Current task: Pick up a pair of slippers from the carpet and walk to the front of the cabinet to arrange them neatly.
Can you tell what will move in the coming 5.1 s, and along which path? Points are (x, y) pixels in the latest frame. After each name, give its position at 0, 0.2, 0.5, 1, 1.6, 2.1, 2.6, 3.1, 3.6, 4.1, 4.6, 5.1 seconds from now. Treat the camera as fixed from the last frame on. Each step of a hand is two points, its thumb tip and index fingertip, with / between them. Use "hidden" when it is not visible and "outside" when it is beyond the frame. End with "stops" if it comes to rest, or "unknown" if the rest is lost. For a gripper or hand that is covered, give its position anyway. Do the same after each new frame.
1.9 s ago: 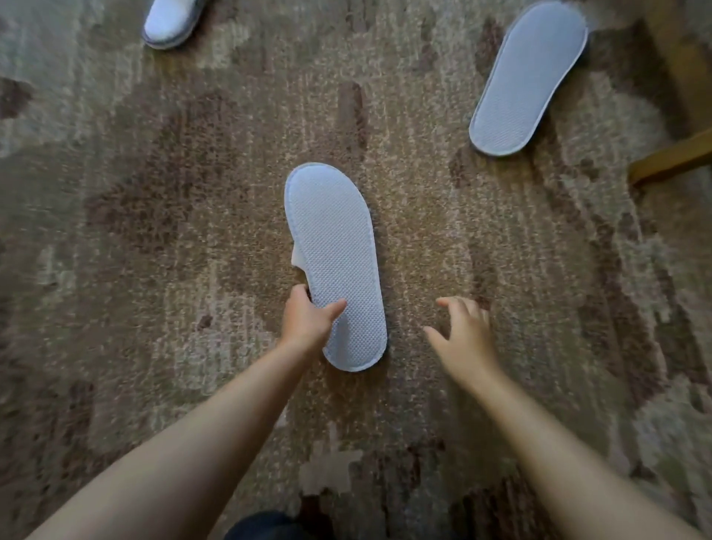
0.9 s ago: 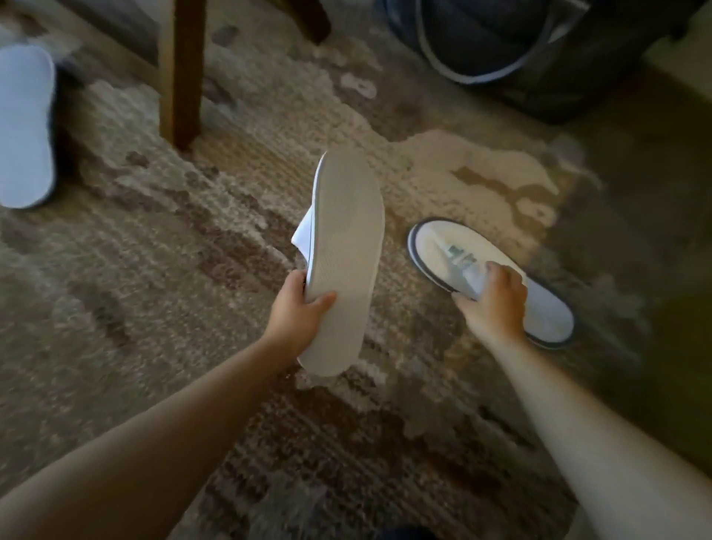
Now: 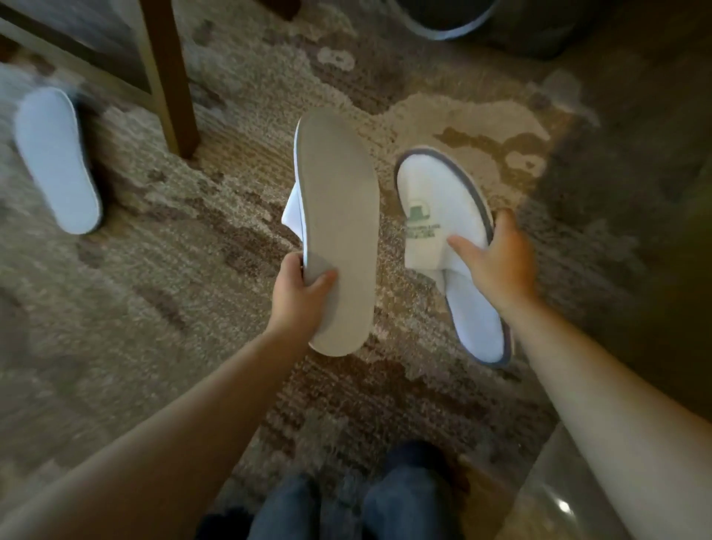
white slipper with grey trim: (337, 232) (294, 185) hidden hidden hidden hidden hidden hidden outside outside outside outside
white slipper with grey trim: (456, 254) (508, 190) hidden hidden hidden hidden hidden hidden outside outside outside outside
left hand: (331, 267)/(320, 262) (278, 259)/(257, 252) unknown
right hand: (448, 232)/(480, 221) (493, 166)/(544, 150) unknown

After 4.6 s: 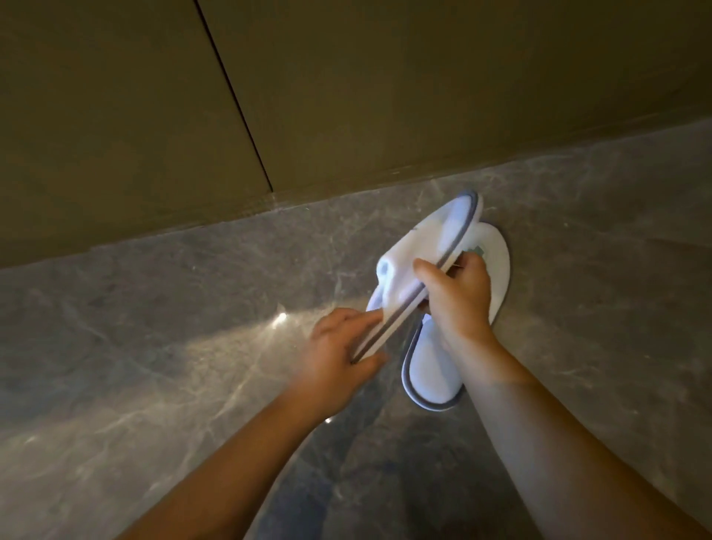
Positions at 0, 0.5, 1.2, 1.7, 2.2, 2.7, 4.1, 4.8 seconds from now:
white slipper with grey trim: (417, 267) (328, 344) (258, 333) (258, 325) (247, 315) stops
white slipper with grey trim: (456, 323) (456, 323) (456, 323) (456, 323) (453, 309) (392, 296) (342, 289) (141, 312)
left hand: (384, 349)/(384, 306) (303, 314)/(298, 311) (301, 383)/(249, 324) (302, 403)/(267, 326) (284, 387)/(259, 321) (293, 390)/(279, 326) (290, 408)/(283, 338) outside/(58, 456)
right hand: (415, 260)/(429, 253) (367, 284)/(367, 266) (329, 363)/(338, 309) (333, 359)/(339, 312) (397, 361)/(449, 317) (375, 370)/(403, 308) (323, 367)/(346, 305) (134, 394)/(149, 375)

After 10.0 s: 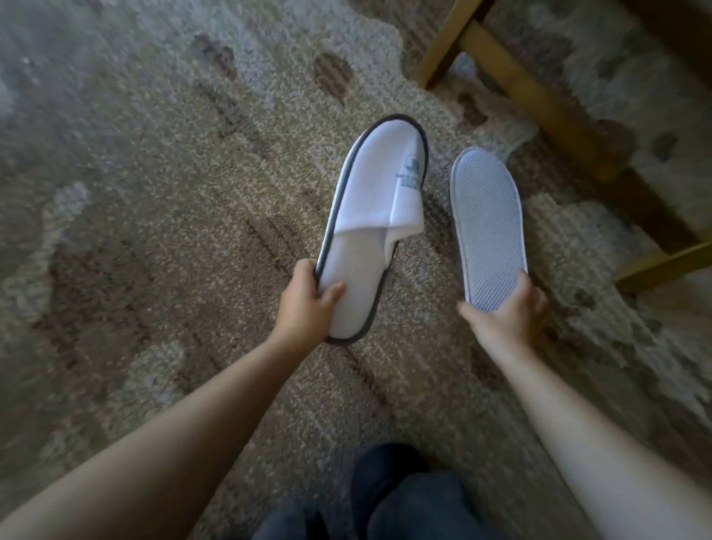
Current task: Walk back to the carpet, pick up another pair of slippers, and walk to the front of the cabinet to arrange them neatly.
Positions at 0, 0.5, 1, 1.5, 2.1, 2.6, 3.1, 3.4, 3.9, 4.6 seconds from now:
white slipper with grey trim: (372, 228) hidden hidden hidden hidden hidden hidden hidden hidden outside
white slipper with grey trim: (489, 234) hidden hidden hidden hidden hidden hidden hidden hidden outside

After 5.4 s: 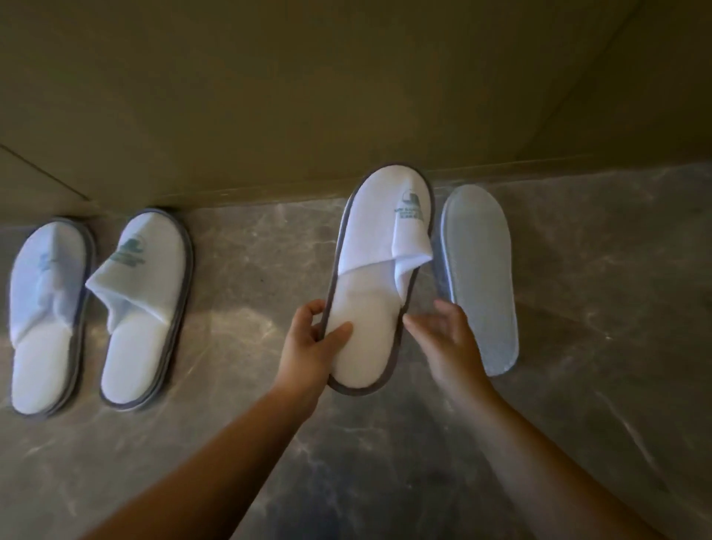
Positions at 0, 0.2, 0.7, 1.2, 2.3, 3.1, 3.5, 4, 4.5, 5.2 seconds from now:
white slipper with grey trim: (378, 278) (344, 288) (283, 298) (267, 294) (251, 292) stops
white slipper with grey trim: (481, 278) (481, 278) (481, 278) (481, 278) (481, 278) (481, 270) (421, 262) (432, 278) (417, 278) (347, 282)
left hand: (349, 322)/(337, 306) (318, 344)/(304, 323) (221, 358)/(203, 318) (185, 373)/(144, 319) (187, 363)/(142, 313) (292, 369)/(270, 312) (293, 370)/(271, 312) (294, 372)/(271, 313) (293, 375)/(273, 312) (290, 375)/(267, 317)
right hand: (398, 319)/(421, 297) (346, 333)/(367, 301) (290, 330)/(312, 298) (238, 385)/(264, 315) (215, 376)/(246, 313) (439, 349)/(484, 314) (393, 341)/(422, 313) (423, 352)/(447, 330) (375, 355)/(430, 304) (319, 359)/(357, 306)

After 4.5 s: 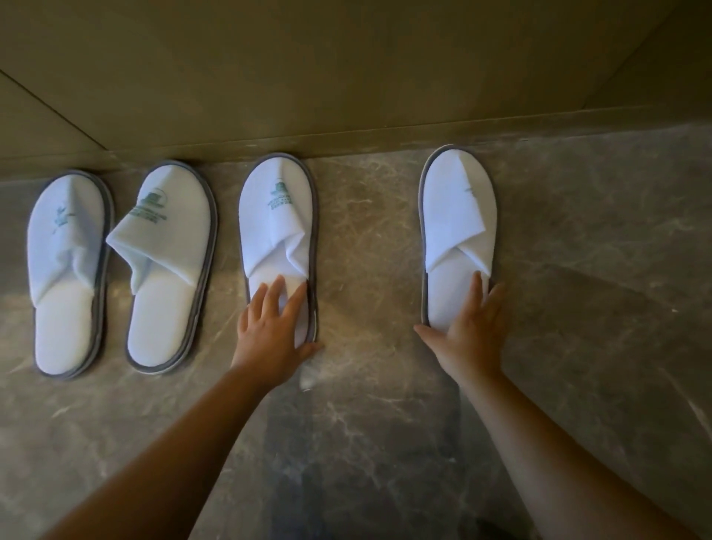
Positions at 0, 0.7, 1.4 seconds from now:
white slipper with grey trim: (459, 243) (382, 245) (381, 246)
right hand: (413, 324)/(476, 270) (353, 327)/(395, 271) (345, 323)/(387, 270)

